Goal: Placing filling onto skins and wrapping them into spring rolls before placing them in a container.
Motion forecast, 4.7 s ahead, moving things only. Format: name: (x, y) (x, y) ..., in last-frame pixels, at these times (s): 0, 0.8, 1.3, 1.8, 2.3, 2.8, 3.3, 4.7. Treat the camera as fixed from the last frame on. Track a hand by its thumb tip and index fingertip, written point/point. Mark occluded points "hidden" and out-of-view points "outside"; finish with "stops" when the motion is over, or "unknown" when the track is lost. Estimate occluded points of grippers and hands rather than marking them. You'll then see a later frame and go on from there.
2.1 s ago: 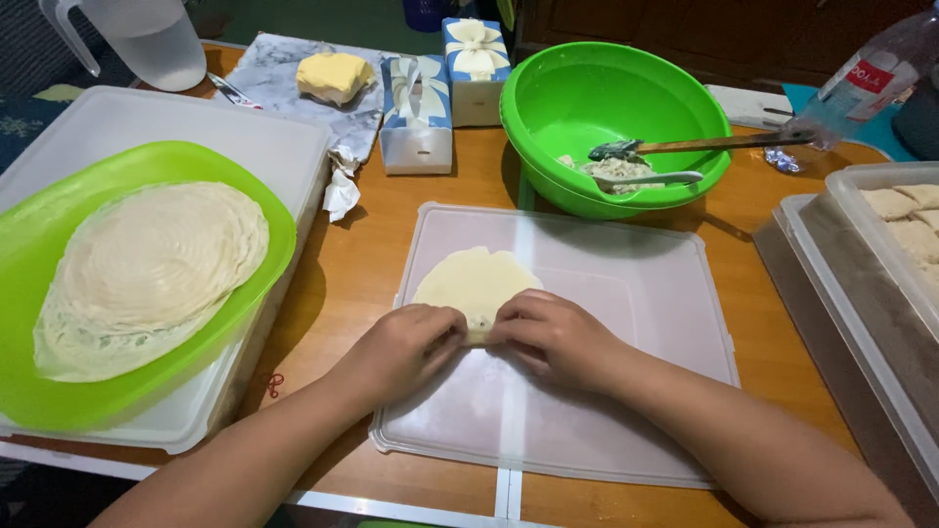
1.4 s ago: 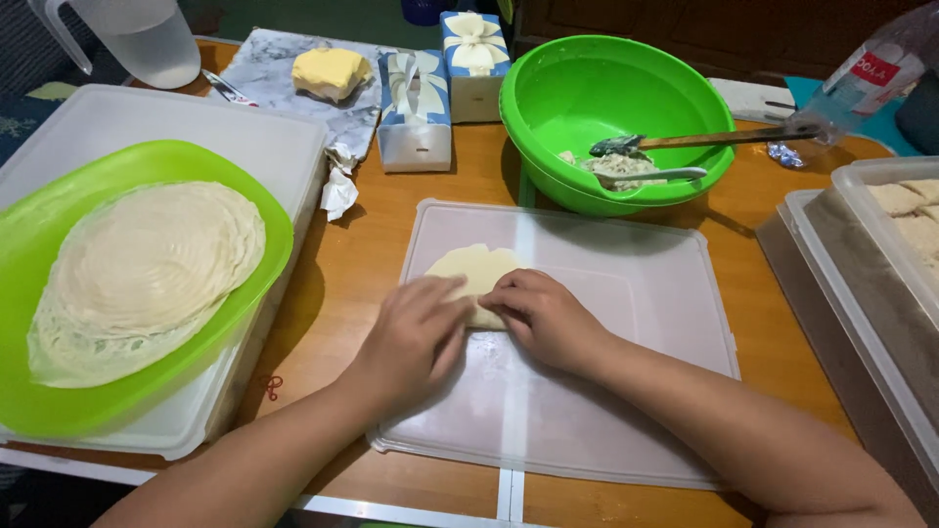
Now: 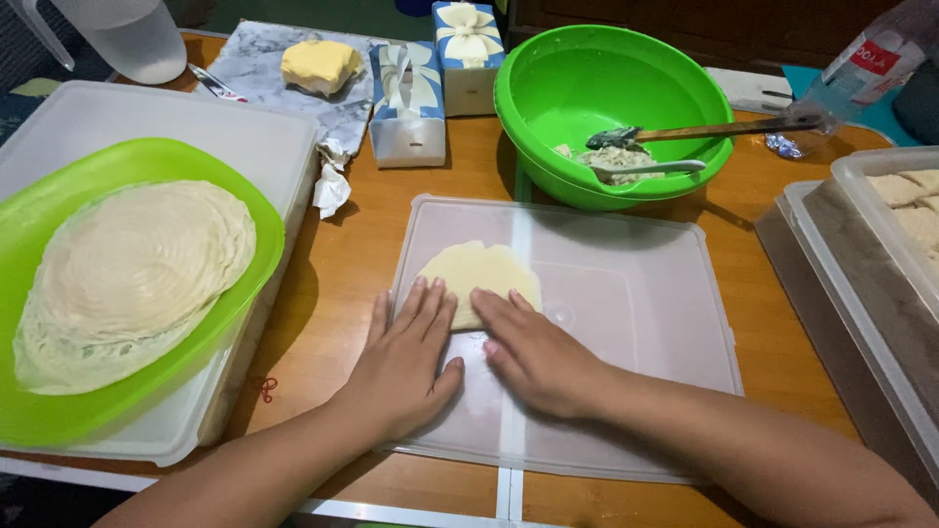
left hand: (457, 361)/(446, 293) (460, 363)/(439, 289) (450, 351)/(429, 285) (431, 340)/(419, 270) (411, 281)/(407, 262) (423, 273)/(418, 251) (425, 271)/(418, 251) (456, 279)/(459, 263)
right hand: (483, 354)/(476, 298) (512, 375)/(515, 289) (533, 342)/(538, 275) (491, 364)/(507, 277) (428, 361)/(418, 329) (425, 363)/(425, 354) (430, 359)/(430, 350) (467, 376)/(471, 325)

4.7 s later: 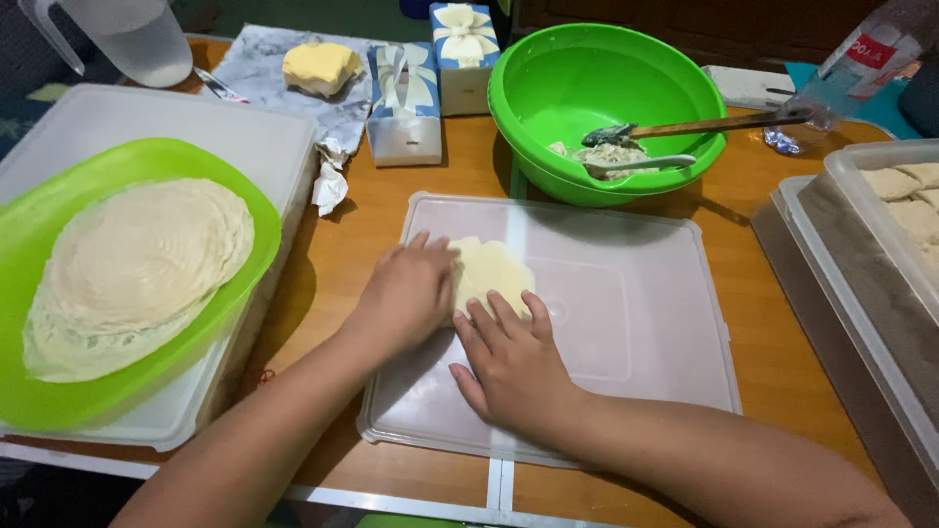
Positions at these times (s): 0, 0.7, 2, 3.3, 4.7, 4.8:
pale spring roll wrapper with filling: (483, 279) (493, 289) (480, 292) (463, 286) stops
left hand: (448, 272)/(452, 258) (480, 267)/(495, 248) (503, 262)/(508, 258) (463, 268)/(460, 260) (471, 317)/(488, 263) (473, 311)/(490, 260)
right hand: (458, 367)/(462, 316) (541, 295)/(557, 304) (514, 296)/(522, 296) (485, 322)/(481, 296) (478, 340)/(467, 321) (477, 341)/(467, 323)

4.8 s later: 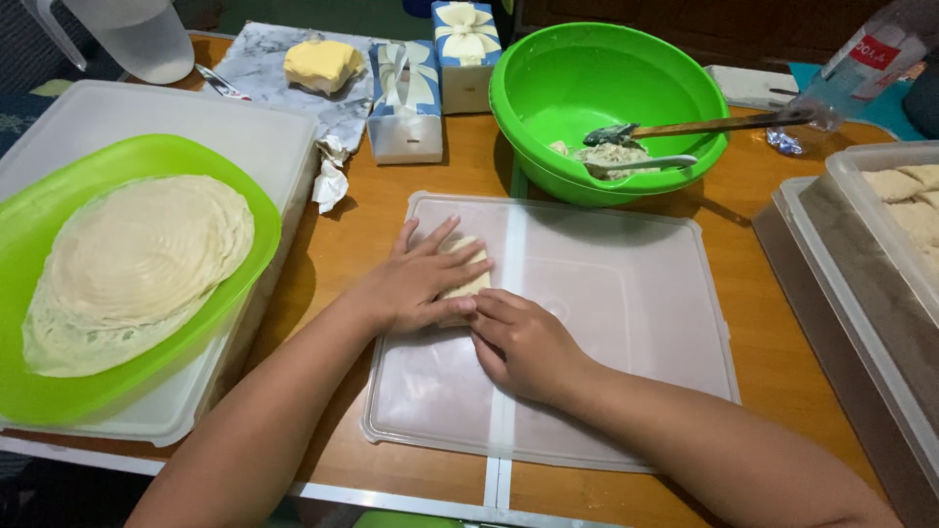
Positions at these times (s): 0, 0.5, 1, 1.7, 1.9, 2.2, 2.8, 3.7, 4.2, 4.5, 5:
left hand: (475, 310)/(492, 259) (453, 262)/(466, 225) (439, 259)/(444, 214) (471, 298)/(493, 264) (467, 291)/(489, 258) (461, 284)/(483, 261) (448, 341)/(446, 317) (460, 300)/(446, 280) (451, 276)/(449, 273) (447, 270)/(442, 269) (440, 259)/(438, 243)
right hand: (479, 340)/(469, 321) (482, 339)/(463, 312) (480, 339)/(461, 312) (481, 341)/(466, 320) (480, 341)/(464, 319) (481, 341)/(460, 313) (476, 339)/(471, 296) (473, 297)/(466, 282) (475, 269)/(466, 266) (470, 267)/(472, 268) (469, 265)/(480, 265)

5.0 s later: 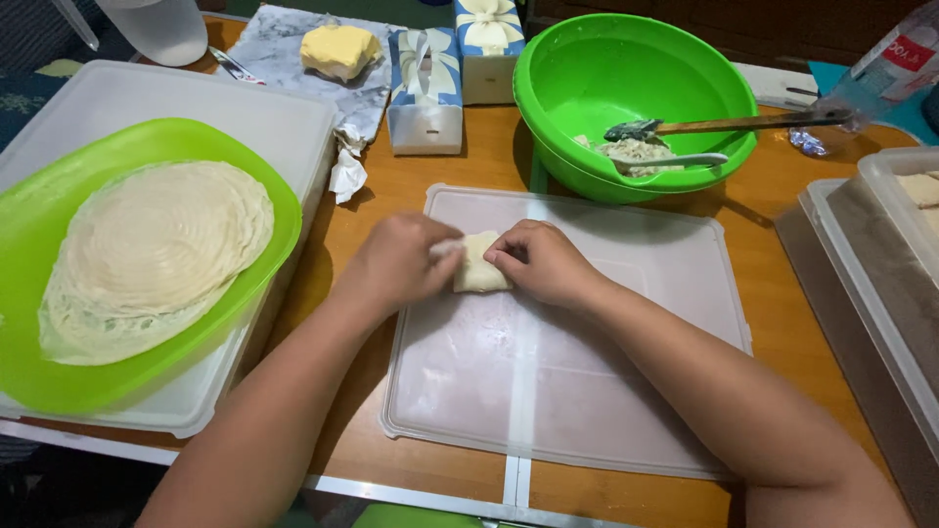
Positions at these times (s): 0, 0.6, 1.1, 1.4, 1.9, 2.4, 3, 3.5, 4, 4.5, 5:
pale spring roll wrapper with filling: (481, 265) (483, 266) (482, 259) (482, 252) (481, 250) (483, 245) (483, 231) (484, 204) (556, 213) (607, 212) (600, 209)
left hand: (463, 252)/(459, 236) (470, 290)/(478, 266) (466, 282)/(470, 256) (469, 253)/(467, 241) (465, 234)/(462, 235) (472, 246)/(474, 230) (475, 253)/(482, 205) (476, 204)/(471, 172) (540, 192)/(547, 189) (604, 243)/(624, 179) (594, 228)/(607, 189)
right hand: (488, 259)/(498, 260) (497, 306)/(495, 272) (498, 276)/(493, 255) (499, 249)/(495, 240) (496, 233)/(497, 235) (491, 228)/(498, 216) (486, 245)/(481, 216) (496, 190)/(492, 184) (569, 206)/(549, 201) (628, 200)/(601, 191) (639, 193)/(611, 196)

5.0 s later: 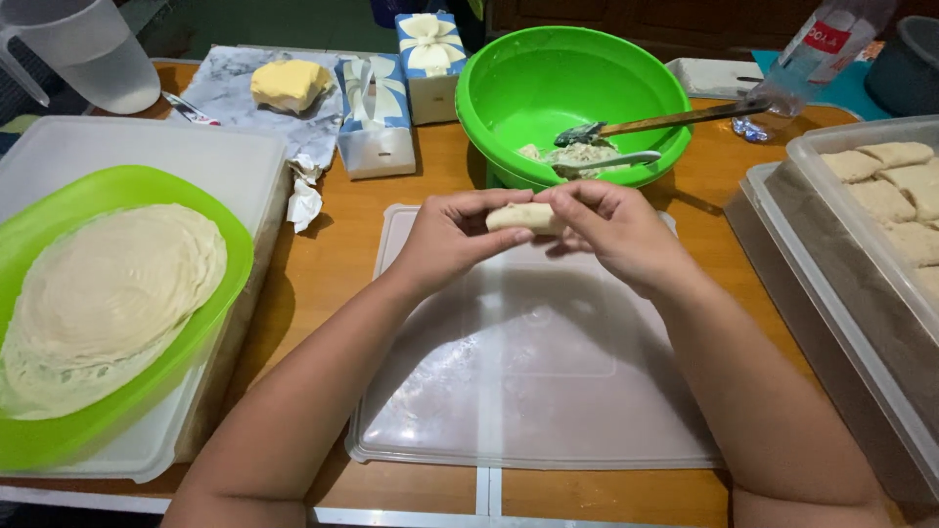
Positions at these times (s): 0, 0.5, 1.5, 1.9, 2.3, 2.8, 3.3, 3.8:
pale spring roll wrapper with filling: (525, 219) (511, 227) stops
left hand: (520, 238)/(530, 199) (520, 243)/(526, 207) (523, 247)/(529, 216) (516, 233)/(521, 201) (514, 235)/(522, 215) (513, 234)/(517, 205) (506, 221)/(517, 219) (501, 213)/(503, 183)
right hand: (558, 200)/(537, 205) (536, 227)/(527, 215) (529, 227)/(527, 227) (535, 224)/(526, 212) (532, 228)/(524, 216) (535, 225)/(523, 214) (533, 224)/(522, 201) (528, 225)/(520, 190)

